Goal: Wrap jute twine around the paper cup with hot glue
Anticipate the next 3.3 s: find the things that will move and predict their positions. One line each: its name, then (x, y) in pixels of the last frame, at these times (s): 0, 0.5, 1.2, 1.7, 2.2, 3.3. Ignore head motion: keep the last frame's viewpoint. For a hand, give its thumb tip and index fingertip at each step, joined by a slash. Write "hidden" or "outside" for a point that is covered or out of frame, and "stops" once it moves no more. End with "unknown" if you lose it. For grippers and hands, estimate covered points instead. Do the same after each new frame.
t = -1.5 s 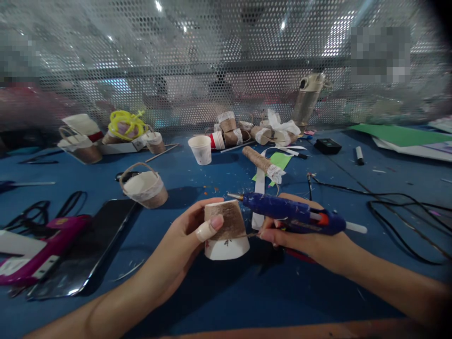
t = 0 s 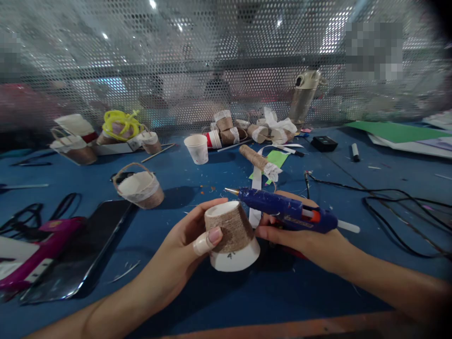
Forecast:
twine-wrapped paper cup: (232, 235) (228, 239) (215, 233) (215, 232) (212, 228) (206, 222)
blue hot glue gun: (288, 210) (283, 215) (295, 192) (319, 204) (336, 223) (304, 254)
jute twine spool: (258, 161) (258, 161) (258, 161) (258, 161) (289, 162) (285, 166)
left hand: (223, 225)/(225, 204) (225, 229)/(232, 203) (208, 209)/(227, 203) (215, 215)/(228, 206) (211, 209)/(231, 209) (203, 210)/(209, 190)
right hand: (254, 233)/(269, 222) (251, 239)/(264, 228) (268, 201)/(275, 201) (278, 205)/(284, 208) (281, 217)/(295, 219) (278, 244)/(287, 249)

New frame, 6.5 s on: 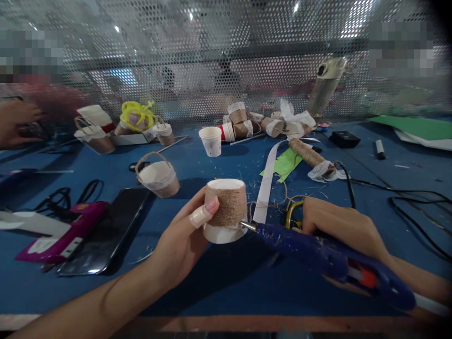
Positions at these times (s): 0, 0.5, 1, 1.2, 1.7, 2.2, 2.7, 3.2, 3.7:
twine-wrapped paper cup: (226, 210) (228, 212) (223, 211) (223, 210) (237, 217) (237, 212) (239, 214) (246, 218) (252, 220)
blue hot glue gun: (332, 261) (334, 264) (330, 253) (329, 253) (329, 208) (327, 199) (330, 195) (320, 194) (316, 199)
left hand: (221, 195)/(232, 190) (218, 192)/(231, 184) (214, 190)/(225, 184) (211, 189)/(223, 185) (230, 194)/(242, 189) (231, 193)/(236, 186) (230, 197)/(234, 186) (235, 201)/(242, 190) (236, 204)/(246, 191)
right hand: (305, 228)/(316, 247) (305, 226)/(320, 249) (306, 234)/(320, 246) (303, 232)/(318, 244) (279, 225)/(280, 196) (281, 227)/(283, 226) (283, 216)/(295, 216) (277, 210)/(290, 213) (276, 222)/(283, 207)

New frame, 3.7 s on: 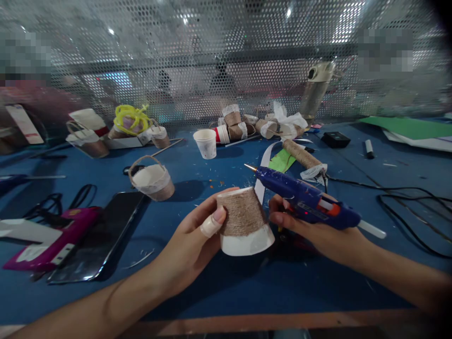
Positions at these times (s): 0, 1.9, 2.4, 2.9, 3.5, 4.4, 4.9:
twine-wrapped paper cup: (244, 221) hidden hidden (275, 236) (261, 219) (226, 207) (223, 210)
blue hot glue gun: (305, 199) hidden hidden (332, 224) (304, 219) (303, 223) (313, 239)
white ribbon strip: (261, 184) (260, 178) (250, 123) (248, 113) stops
left hand: (228, 205)/(238, 193) (266, 176)/(268, 167) (251, 139)/(255, 127) (242, 194)/(247, 197) (238, 206)/(235, 216) (216, 196)/(239, 190) (214, 205)/(220, 183)

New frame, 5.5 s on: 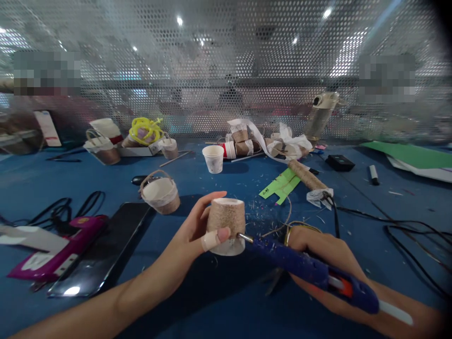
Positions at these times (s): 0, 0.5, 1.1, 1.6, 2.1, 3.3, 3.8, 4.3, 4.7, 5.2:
twine-wrapped paper cup: (227, 226) (225, 227) (227, 226) (227, 229) (223, 229) (233, 233) (230, 230) (230, 233) (236, 244) (240, 246)
blue hot glue gun: (312, 269) (313, 275) (314, 276) (316, 280) (314, 277) (306, 235) (330, 234) (329, 221) (335, 219) (326, 219)
left hand: (233, 223)/(224, 197) (232, 228)/(220, 199) (229, 227)/(222, 198) (225, 220)/(226, 198) (223, 217)/(231, 207) (228, 218)/(237, 214) (232, 221)/(231, 208) (238, 229)/(227, 210) (241, 242)/(234, 218) (234, 240)/(239, 216)
right hand: (294, 268)/(298, 268) (299, 274)/(306, 271) (298, 266)/(312, 269) (292, 261)/(313, 270) (295, 264)/(314, 268) (272, 257)/(271, 231) (279, 250)/(287, 245) (285, 237)/(288, 243) (289, 236)/(292, 238) (283, 236)/(289, 242)

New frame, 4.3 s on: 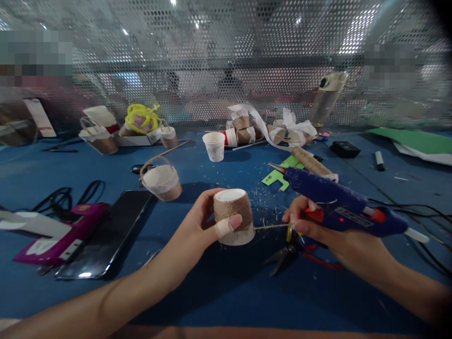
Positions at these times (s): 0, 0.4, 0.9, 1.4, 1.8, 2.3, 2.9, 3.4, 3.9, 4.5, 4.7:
twine-wrapped paper cup: (234, 217) (240, 227) (245, 229) (251, 234) (256, 238) (259, 239) (240, 228) (230, 217) stops
blue hot glue gun: (338, 202) (343, 201) (334, 201) (329, 203) (323, 205) (321, 212) (347, 238) (339, 255) (330, 257) (328, 258) (327, 264)
left hand: (242, 212)/(230, 195) (245, 225)/(238, 202) (238, 223)/(243, 200) (243, 226)/(248, 203) (244, 234)/(251, 207) (244, 236)/(254, 205) (235, 211)/(251, 204) (222, 198)/(237, 189) (225, 201)/(224, 183) (227, 203)/(224, 182) (231, 206)/(231, 193)
right hand: (290, 220)/(293, 226) (294, 219)/(297, 221) (288, 219)/(294, 224) (284, 218)/(293, 226) (282, 222)/(291, 222) (279, 227)/(291, 222) (293, 243)/(309, 236) (299, 251)/(319, 254) (301, 247)/(320, 254) (302, 247)/(318, 253) (299, 245)/(316, 255)

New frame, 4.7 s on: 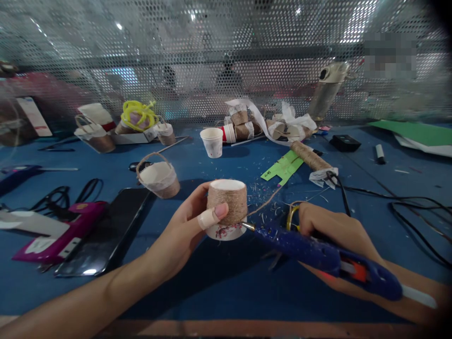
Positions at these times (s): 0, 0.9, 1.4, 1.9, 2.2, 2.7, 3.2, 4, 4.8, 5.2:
twine-wrapped paper cup: (227, 209) (227, 211) (225, 207) (229, 211) (235, 217) (235, 213) (241, 218) (249, 225) (239, 220) (235, 221)
blue hot glue gun: (325, 257) (324, 258) (325, 249) (353, 221) (317, 212) (315, 207) (306, 199) (309, 205) (304, 201) (322, 194)
left hand: (227, 202)/(228, 188) (225, 198)/(233, 191) (223, 194)/(229, 193) (224, 194)/(235, 192) (233, 201)/(241, 194) (232, 200)/(237, 192) (236, 206)/(241, 195) (241, 216)/(247, 200) (233, 202)/(239, 195) (227, 201)/(239, 194)
right hand: (297, 239)/(313, 248) (298, 242)/(315, 250) (304, 241)/(319, 244) (298, 217)/(315, 226) (277, 233)/(280, 217) (274, 226)/(285, 222) (273, 218)/(281, 220) (272, 222)/(283, 216) (282, 206)/(285, 202) (290, 196)/(300, 196)

